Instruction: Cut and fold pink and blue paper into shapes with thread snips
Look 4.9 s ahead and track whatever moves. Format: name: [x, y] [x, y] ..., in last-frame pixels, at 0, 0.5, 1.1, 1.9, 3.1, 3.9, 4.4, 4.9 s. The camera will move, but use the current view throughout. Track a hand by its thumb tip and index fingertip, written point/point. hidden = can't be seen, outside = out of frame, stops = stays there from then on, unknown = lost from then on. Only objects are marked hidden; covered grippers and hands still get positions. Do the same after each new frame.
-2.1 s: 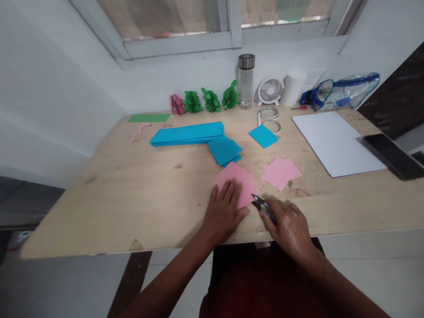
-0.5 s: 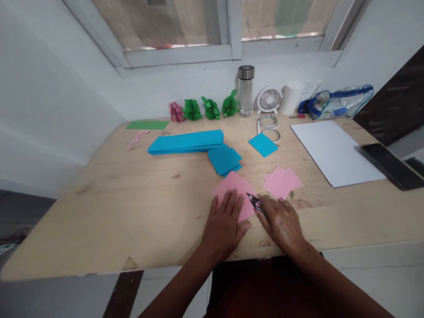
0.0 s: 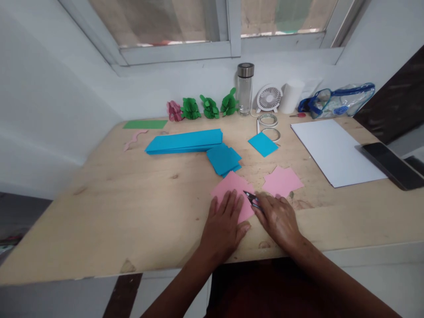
thread snips: [253, 200] [261, 196] [284, 203] [267, 197] [257, 192] [271, 183] [297, 187] [298, 189]
left hand: [247, 224]/[243, 199] [247, 224]/[243, 200] [240, 213]/[243, 210] [235, 199]/[236, 203] [228, 200]/[227, 191] [235, 207]/[235, 197] [235, 205]/[231, 194] [235, 205]/[231, 197]
right hand: [253, 206]/[254, 196] [262, 200]/[263, 190] [284, 211]/[283, 198] [268, 205]/[267, 194] [258, 196]/[258, 192] [272, 188]/[272, 181] [299, 194]/[297, 187] [299, 196]/[297, 188]

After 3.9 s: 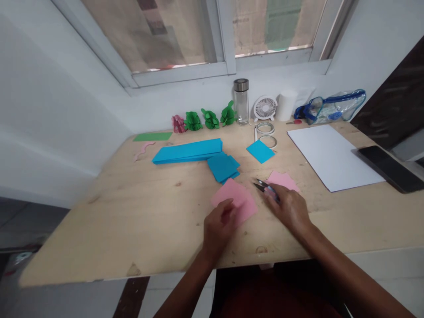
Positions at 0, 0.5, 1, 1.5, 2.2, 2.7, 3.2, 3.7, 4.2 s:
thread snips: [266, 188] [292, 192] [294, 194] [296, 189] [287, 195] [277, 204] [294, 198] [313, 195] [305, 195]
pink paper sheets: [235, 201] [237, 205] [237, 206] [239, 205] [236, 204] [237, 215] [243, 208] [277, 190] [280, 194]
left hand: [232, 212]/[233, 203] [233, 211]/[230, 200] [233, 211]/[230, 203] [233, 210]/[231, 197] [232, 198]/[225, 190] [240, 211]/[234, 197] [244, 203]/[244, 193] [273, 184]/[272, 177] [277, 188]/[274, 185]
right hand: [267, 194]/[268, 186] [293, 199]/[293, 192] [293, 200]/[293, 193] [295, 196]/[294, 190] [288, 202]/[286, 195] [278, 211]/[275, 201] [292, 204]/[289, 197] [312, 189]/[312, 203] [305, 189]/[300, 191]

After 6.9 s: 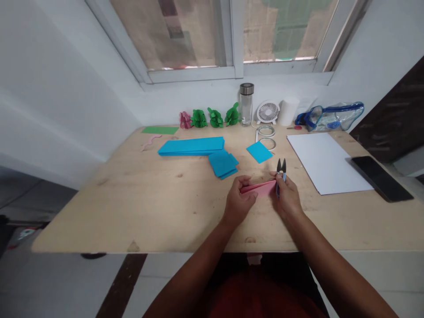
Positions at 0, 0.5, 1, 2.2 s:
pink paper sheets: [259, 188] [256, 192] [255, 194] [225, 143]
left hand: [254, 194]/[250, 180] [246, 199]/[246, 189] [244, 200]/[244, 189] [221, 143]/[218, 138]

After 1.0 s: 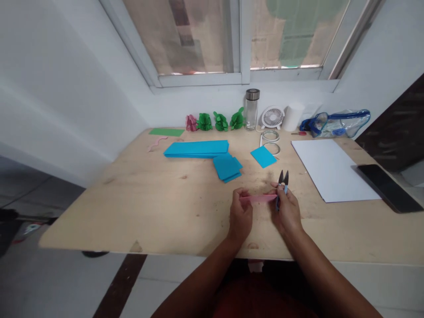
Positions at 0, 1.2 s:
pink paper sheets: [258, 199] [230, 147]
left hand: [247, 204]/[247, 193] [225, 147]/[223, 141]
right hand: [278, 185]/[271, 184] [276, 187]/[269, 199]

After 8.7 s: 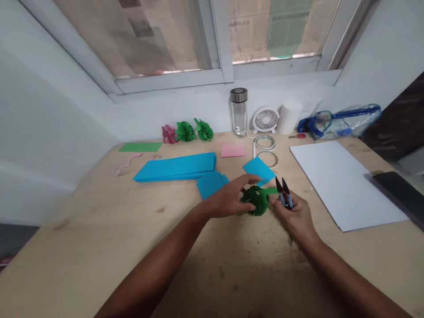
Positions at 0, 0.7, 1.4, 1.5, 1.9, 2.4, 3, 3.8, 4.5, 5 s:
thread snips: [284, 193] [303, 191] [279, 198] [279, 198] [280, 194] [279, 194] [281, 195] [279, 195] [291, 200] [284, 207]
green folded paper ornament: [255, 200] [258, 203] [256, 204] [255, 205] [253, 203] [251, 204] [253, 206] [252, 206] [254, 209] [253, 211]
left hand: [255, 209]/[262, 183] [248, 207]/[245, 207] [248, 202]/[246, 205] [248, 201]/[246, 205] [245, 194]/[241, 198] [245, 191]/[242, 194] [247, 193]/[246, 196] [242, 195]/[244, 189] [250, 200]/[253, 203] [251, 201]/[252, 206]
right hand: [270, 198]/[270, 199] [288, 193]/[284, 189] [268, 207]/[264, 201] [267, 207]/[264, 202] [269, 201]/[265, 200] [265, 205]/[270, 206] [267, 203]/[273, 210] [266, 204]/[266, 204] [276, 206]/[272, 204] [269, 211]/[272, 215]

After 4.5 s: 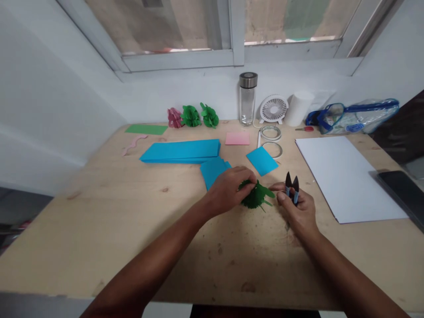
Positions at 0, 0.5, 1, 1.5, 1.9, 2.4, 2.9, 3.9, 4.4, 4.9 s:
thread snips: [292, 188] [284, 195] [279, 203] [281, 203] [281, 205] [279, 203] [281, 203] [269, 213] [276, 203] [276, 203]
left hand: [251, 186]/[254, 189] [252, 186]/[253, 192] [247, 187]/[247, 196] [252, 187]/[250, 193] [252, 189]/[252, 195] [261, 199]/[260, 198] [262, 199]/[259, 196] [255, 201]/[255, 200] [256, 198]/[253, 199] [252, 197]/[254, 195]
right hand: [276, 193]/[272, 192] [269, 197]/[272, 202] [266, 202]/[269, 207] [267, 202]/[269, 207] [267, 202]/[269, 205] [268, 203]/[268, 203] [269, 201]/[269, 202] [268, 210]/[260, 206] [265, 203]/[265, 205] [265, 201]/[266, 206]

